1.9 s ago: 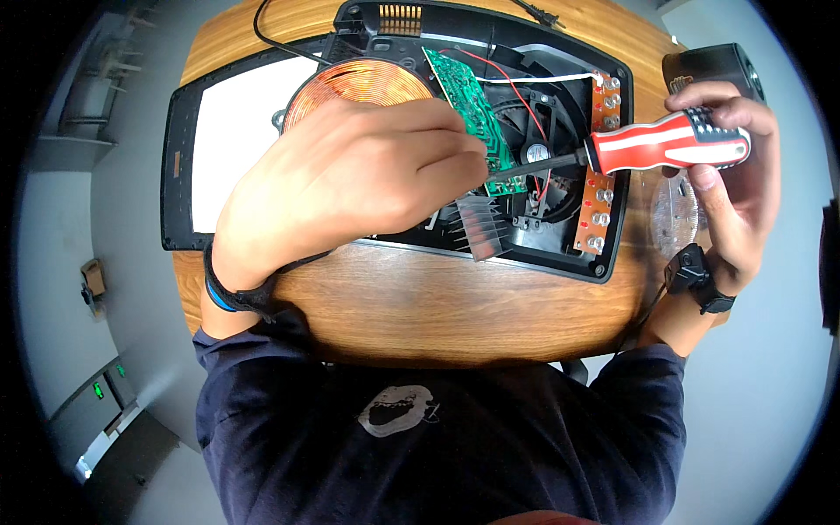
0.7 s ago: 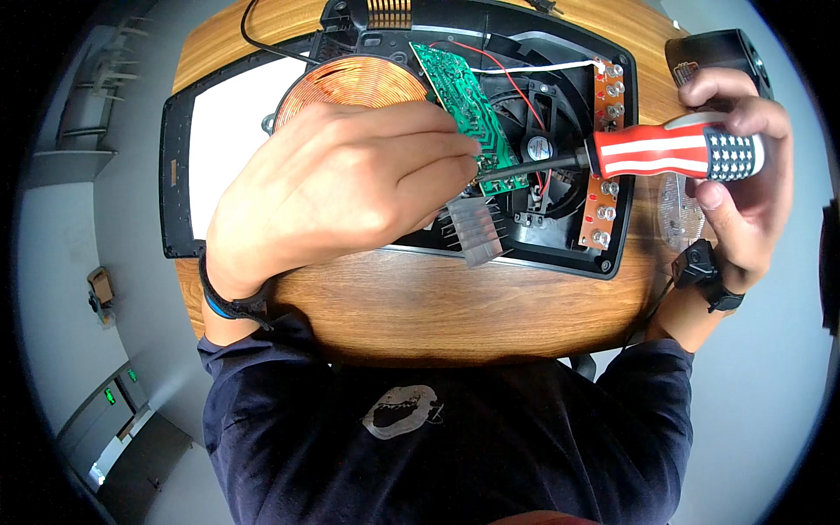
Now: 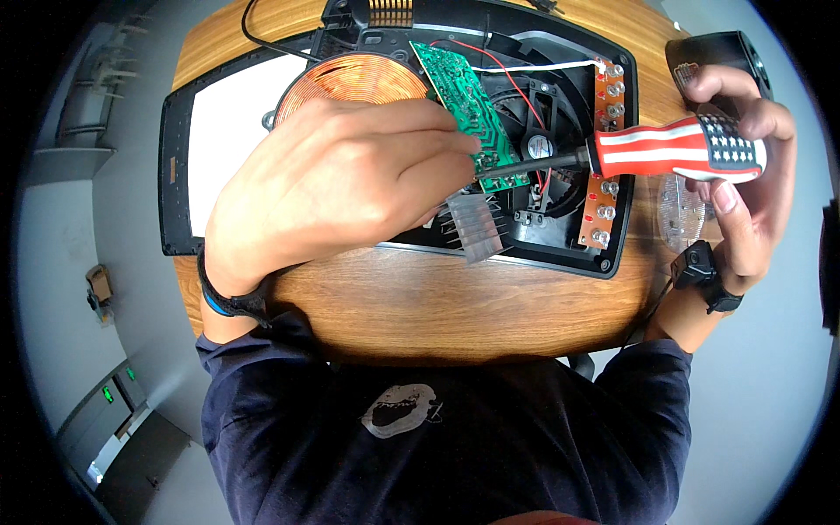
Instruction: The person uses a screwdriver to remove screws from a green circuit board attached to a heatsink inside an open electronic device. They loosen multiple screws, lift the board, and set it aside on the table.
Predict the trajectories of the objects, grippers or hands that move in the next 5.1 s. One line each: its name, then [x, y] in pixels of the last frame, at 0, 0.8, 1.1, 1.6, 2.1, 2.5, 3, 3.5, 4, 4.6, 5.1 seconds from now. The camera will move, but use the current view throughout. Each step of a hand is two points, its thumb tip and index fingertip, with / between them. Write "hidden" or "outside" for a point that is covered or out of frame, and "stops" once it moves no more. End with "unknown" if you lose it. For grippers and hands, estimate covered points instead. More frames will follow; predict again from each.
red and white flag-pattern screwdriver: [629, 152] [625, 146] [629, 157] [624, 154] [623, 157] [615, 167] [627, 174] [622, 187] [624, 199] [625, 202] [648, 166]
small screw: hidden hidden hidden hidden [472, 177] [473, 181] [490, 163] [490, 174] [491, 179] hidden hidden
left hand: [411, 192]/[440, 159] [407, 192]/[438, 160] [410, 187]/[434, 158] [406, 190]/[434, 160] [411, 179]/[425, 129] [415, 242]/[426, 126] [458, 264]/[459, 131] [458, 267]/[458, 159] [460, 268]/[472, 160] [450, 258]/[471, 164] [446, 253]/[468, 161]
right hand: [724, 187]/[735, 112] [721, 184]/[709, 94] [701, 196]/[725, 116] [692, 173]/[697, 107] [666, 186]/[677, 138] [656, 200]/[655, 144] [655, 203]/[661, 155] [652, 218]/[661, 174] [658, 240]/[662, 186] [661, 237]/[655, 183] [667, 207]/[662, 164]

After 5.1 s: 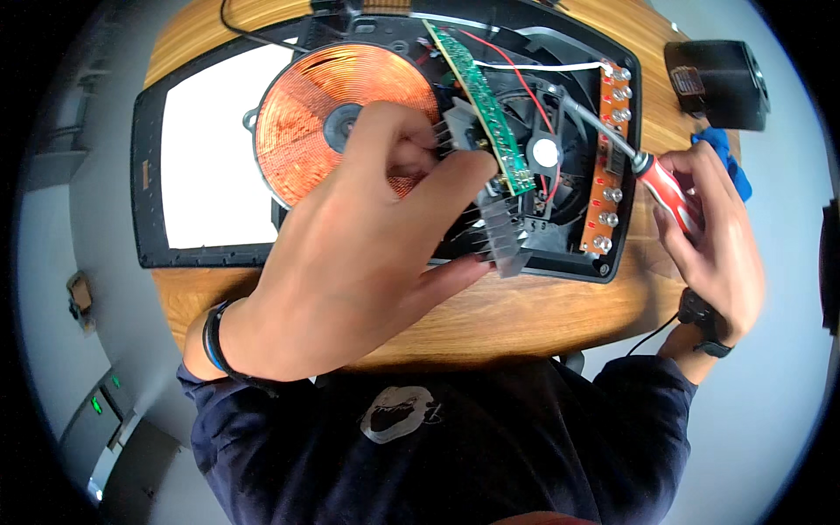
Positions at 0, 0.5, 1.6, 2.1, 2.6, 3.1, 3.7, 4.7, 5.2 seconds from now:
green circuit board with heatsink: [493, 134] [492, 140] [489, 133] [486, 126] [487, 122] [484, 119] [487, 122] [486, 128] [489, 129]
left hand: [450, 265]/[480, 171] [438, 262]/[472, 173] [451, 266]/[480, 170] [455, 266]/[474, 167] [455, 266]/[479, 168] [460, 271]/[478, 175] [465, 268]/[477, 171] [442, 229]/[468, 173] [452, 199]/[473, 169]
right hand: [667, 214]/[665, 173] [645, 191]/[667, 155] [531, 200]/[522, 162] [534, 200]/[519, 174] [531, 194]/[529, 174] [531, 196]/[530, 172] [524, 197]/[531, 173] [518, 197]/[524, 171] [518, 190]/[528, 157]

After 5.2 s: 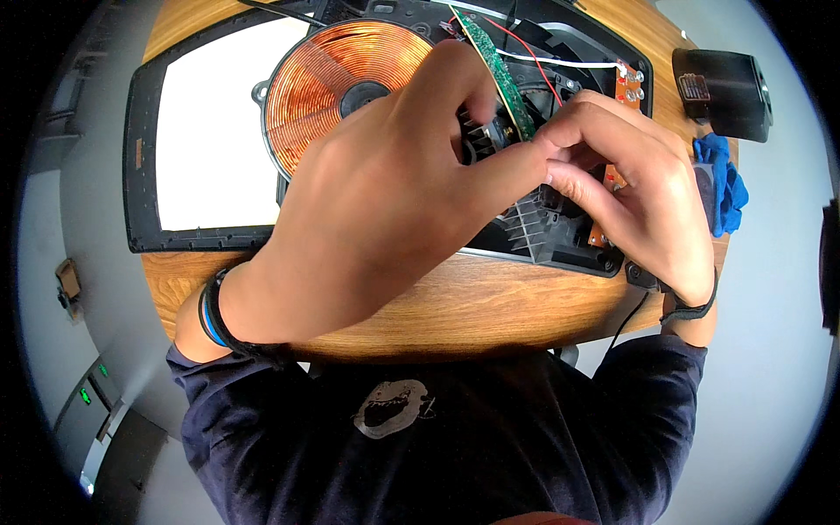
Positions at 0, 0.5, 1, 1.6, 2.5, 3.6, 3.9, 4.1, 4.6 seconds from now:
red and white flag-pattern screwdriver: hidden hidden hidden hidden [640, 182] [665, 166] [658, 150] [654, 146] [654, 143]
left hand: [470, 185]/[496, 156] [461, 185]/[490, 163] [469, 184]/[492, 163] [469, 184]/[488, 165] [444, 177]/[476, 156] [456, 178]/[491, 158] [461, 178]/[480, 163] stops
right hand: [538, 180]/[550, 149] [541, 178]/[547, 151] [543, 178]/[547, 152] [541, 178]/[545, 153] [650, 194]/[660, 184] [681, 171]/[662, 123] [675, 156]/[652, 109] [671, 154]/[648, 108] [671, 147]/[646, 101]

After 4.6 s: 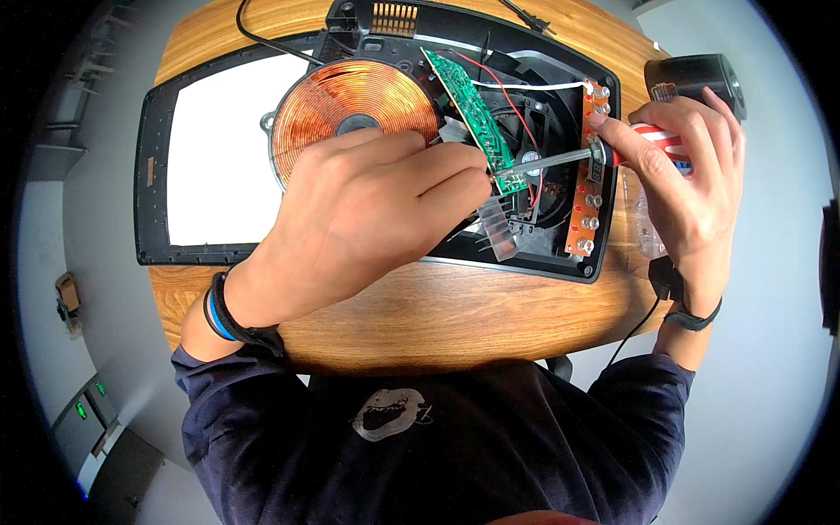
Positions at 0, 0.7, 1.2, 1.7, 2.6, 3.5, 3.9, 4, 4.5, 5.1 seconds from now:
red and white flag-pattern screwdriver: [614, 150] [613, 153] [616, 154] [627, 150] [618, 134] [614, 127] [618, 133] [616, 129] [615, 128] [618, 134]
left hand: [440, 195]/[454, 183] [440, 196]/[454, 181] [439, 197]/[458, 178] [440, 197]/[457, 180] [448, 202]/[468, 168] [438, 202]/[463, 172] [441, 198]/[468, 171] [442, 198]/[467, 170] [443, 195]/[460, 171] [444, 198]/[459, 176]
right hand: [633, 151]/[600, 112] [631, 157]/[598, 115] [638, 170]/[625, 109] [708, 173]/[712, 117] [701, 158]/[696, 82] [689, 131]/[683, 69] [698, 123]/[692, 64] [690, 101]/[685, 54] [697, 118]/[680, 54] [680, 132]/[680, 69]

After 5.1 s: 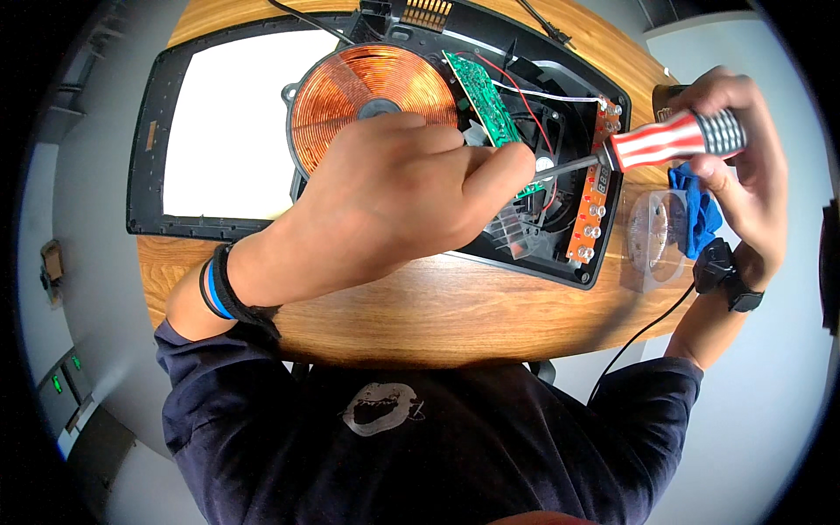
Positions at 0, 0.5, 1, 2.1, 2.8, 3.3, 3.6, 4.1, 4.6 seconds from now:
red and white flag-pattern screwdriver: [630, 150] [631, 158] [633, 168] [593, 190] [600, 185] [603, 183] [605, 180] [614, 174] [613, 183]
small screw: hidden hidden [511, 190] [472, 161] [484, 163] [487, 165] [486, 166] [498, 160] hidden
left hand: [461, 191]/[481, 171] [462, 203]/[484, 174] [466, 223]/[503, 168] [468, 232]/[496, 124] [469, 241]/[484, 145] [472, 242]/[488, 142] [468, 245]/[482, 148] [467, 226]/[493, 139] [479, 212]/[510, 150]
right hand: [688, 155]/[693, 97] [681, 154]/[689, 111] [667, 193]/[685, 135] [619, 221]/[596, 162] [602, 209]/[587, 153] [604, 203]/[590, 152] [610, 200]/[599, 149] [624, 191]/[608, 146] [593, 198]/[590, 170]

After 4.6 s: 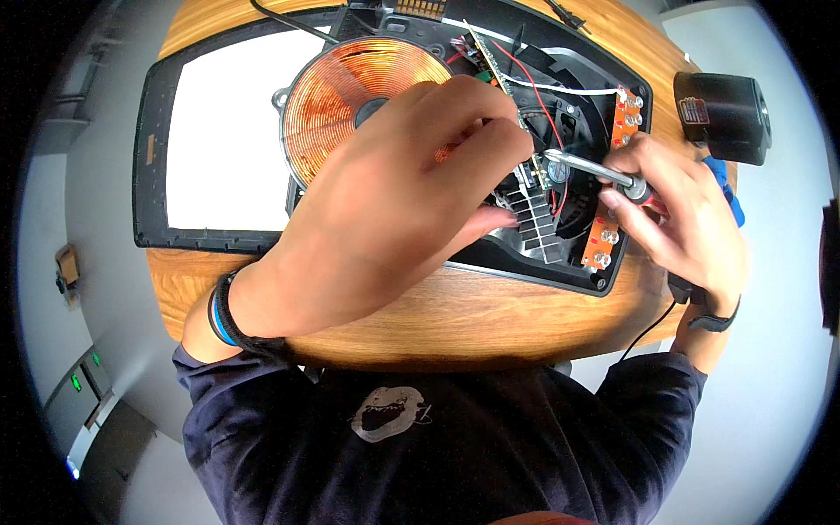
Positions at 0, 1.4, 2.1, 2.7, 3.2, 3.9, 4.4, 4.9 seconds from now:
red and white flag-pattern screwdriver: [638, 190] [586, 162] [592, 162] [596, 164] [591, 166] [583, 165] [580, 155] [623, 145]
green circuit board with heatsink: [521, 123] [520, 124] [514, 131] [514, 132] [512, 133] [511, 141] [511, 128] [514, 132]
left hand: [488, 222]/[520, 156] [509, 239]/[525, 168] [483, 247]/[520, 227] [479, 244]/[522, 232] [482, 242]/[521, 230] [491, 216]/[516, 182] [469, 218]/[506, 188] [463, 210]/[504, 182]
right hand: [615, 205]/[613, 175] [543, 185]/[550, 167] [540, 194]/[551, 176] [540, 192]/[549, 170] [539, 191]/[550, 171] [535, 191]/[550, 168] [531, 186]/[546, 166] [594, 173]/[575, 121]

